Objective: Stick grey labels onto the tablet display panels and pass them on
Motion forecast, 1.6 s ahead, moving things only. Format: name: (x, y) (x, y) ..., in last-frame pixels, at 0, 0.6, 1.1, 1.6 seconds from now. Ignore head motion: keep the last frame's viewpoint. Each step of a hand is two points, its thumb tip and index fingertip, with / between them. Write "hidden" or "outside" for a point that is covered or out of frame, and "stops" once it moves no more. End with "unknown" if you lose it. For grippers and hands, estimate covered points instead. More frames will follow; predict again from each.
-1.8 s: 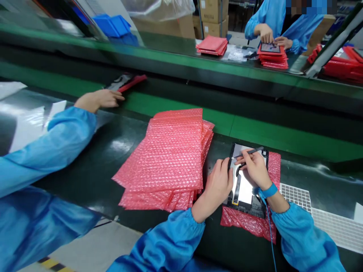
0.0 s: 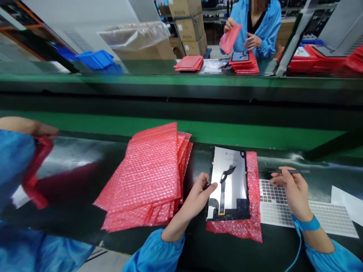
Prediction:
black tweezers: (289, 172) (277, 173) (277, 173) (280, 170)
tablet display panel with flex cable: (229, 184) (239, 137) (237, 120) (222, 122)
pink bubble wrap bag: (237, 198) (237, 151) (236, 127) (228, 126)
left hand: (216, 182)/(209, 184) (226, 130)/(220, 126) (229, 107)/(225, 108) (153, 165)/(147, 153)
right hand: (282, 168)/(280, 169) (273, 172)/(267, 170) (274, 172)/(268, 169) (275, 169)/(274, 165)

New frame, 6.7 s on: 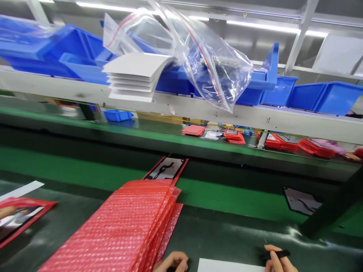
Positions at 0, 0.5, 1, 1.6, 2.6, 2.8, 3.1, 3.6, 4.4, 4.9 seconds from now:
black tweezers: hidden hidden hidden (281, 252) outside outside outside outside outside outside
tablet display panel with flex cable: (303, 202) (303, 202) (303, 202) (303, 202) (303, 202) (303, 202) (303, 202) (303, 202) (261, 196) (249, 194)
partly used sheet of grey labels: (235, 267) (235, 267) (235, 267) outside (244, 265) (243, 267) (239, 264) (245, 265) stops

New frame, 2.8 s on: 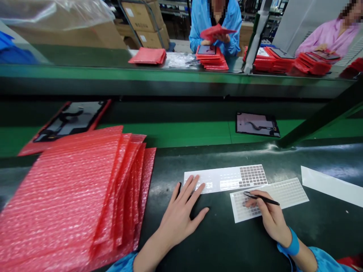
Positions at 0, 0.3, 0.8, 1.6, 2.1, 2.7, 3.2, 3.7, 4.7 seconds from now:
black tweezers: (262, 199) (262, 196) (262, 181) (260, 177) (260, 175) (278, 170) (257, 174) (250, 174) (251, 172)
tablet display panel with flex cable: (257, 125) (257, 125) (257, 125) (240, 125) (234, 125) (216, 122) (195, 220) (198, 202) (204, 195)
left hand: (203, 204)/(206, 184) (201, 201)/(202, 185) (197, 198)/(199, 185) unknown
right hand: (258, 199)/(250, 192) (257, 198)/(250, 190) (258, 183)/(250, 177) (258, 177)/(249, 174) (259, 176)/(250, 175) (278, 168)/(267, 166) (256, 173)/(251, 171) (248, 173)/(245, 173) (248, 172)/(246, 174)

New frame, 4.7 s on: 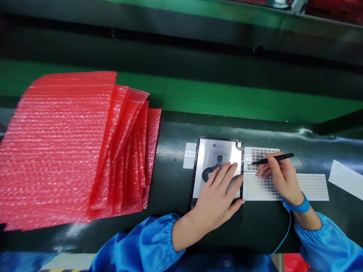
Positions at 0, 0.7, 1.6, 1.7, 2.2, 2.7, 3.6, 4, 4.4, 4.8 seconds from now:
black tweezers: (272, 159) (274, 158) (263, 162) (263, 162) (262, 162) (262, 162) (272, 164) (270, 168) (269, 168) (270, 165)
left hand: (242, 198)/(242, 178) (243, 198)/(241, 177) (242, 198)/(240, 176) (242, 198)/(240, 176) (242, 198)/(240, 176) (245, 197)/(241, 173) (245, 198)/(242, 171) (246, 210)/(246, 181) (245, 208)/(246, 181) (247, 211)/(247, 181)
right hand: (270, 158)/(266, 159) (271, 156)/(267, 157) (260, 159)/(256, 161) (260, 159)/(256, 161) (259, 160)/(255, 161) (259, 160)/(255, 161) (268, 163)/(265, 161) (264, 169)/(261, 167) (263, 170)/(260, 168) (265, 164)/(263, 166)

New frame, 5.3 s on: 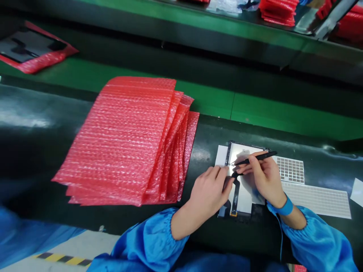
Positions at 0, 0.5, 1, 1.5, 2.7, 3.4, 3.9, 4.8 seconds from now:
black tweezers: (255, 159) (248, 155) (248, 154) (248, 154) (310, 166) (306, 169) (303, 171) (287, 177)
pink bubble wrap bag: (120, 132) (120, 132) (120, 132) (120, 132) (145, 137) (266, 98) (290, 94) (290, 94)
left hand: (230, 177)/(229, 173) (225, 176)/(226, 168) (226, 177)/(226, 168) (226, 178)/(228, 164) (173, 120)/(164, 103) (271, 94)/(268, 84) (228, 183)/(217, 171) (225, 197)/(217, 180)
right hand: (250, 156)/(249, 158) (242, 152)/(241, 154) (241, 152)/(240, 154) (241, 152)/(240, 154) (312, 166)/(304, 161) (307, 169)/(295, 163) (303, 170)/(292, 166) (287, 176)/(274, 178)

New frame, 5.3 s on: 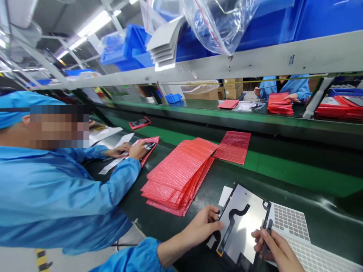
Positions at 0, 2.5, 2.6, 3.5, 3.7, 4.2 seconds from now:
black tweezers: (267, 238) (267, 236) (267, 237) (288, 230) (298, 229) (295, 218)
tablet display panel with flex cable: (240, 226) (214, 140) stops
pink bubble wrap bag: (180, 163) hidden hidden hidden (246, 211) (237, 207)
right hand: (262, 229)/(254, 236) (267, 221)/(261, 236) (268, 220)/(262, 235) (290, 216)/(280, 228) (303, 215)/(290, 225) (292, 213)/(285, 211)

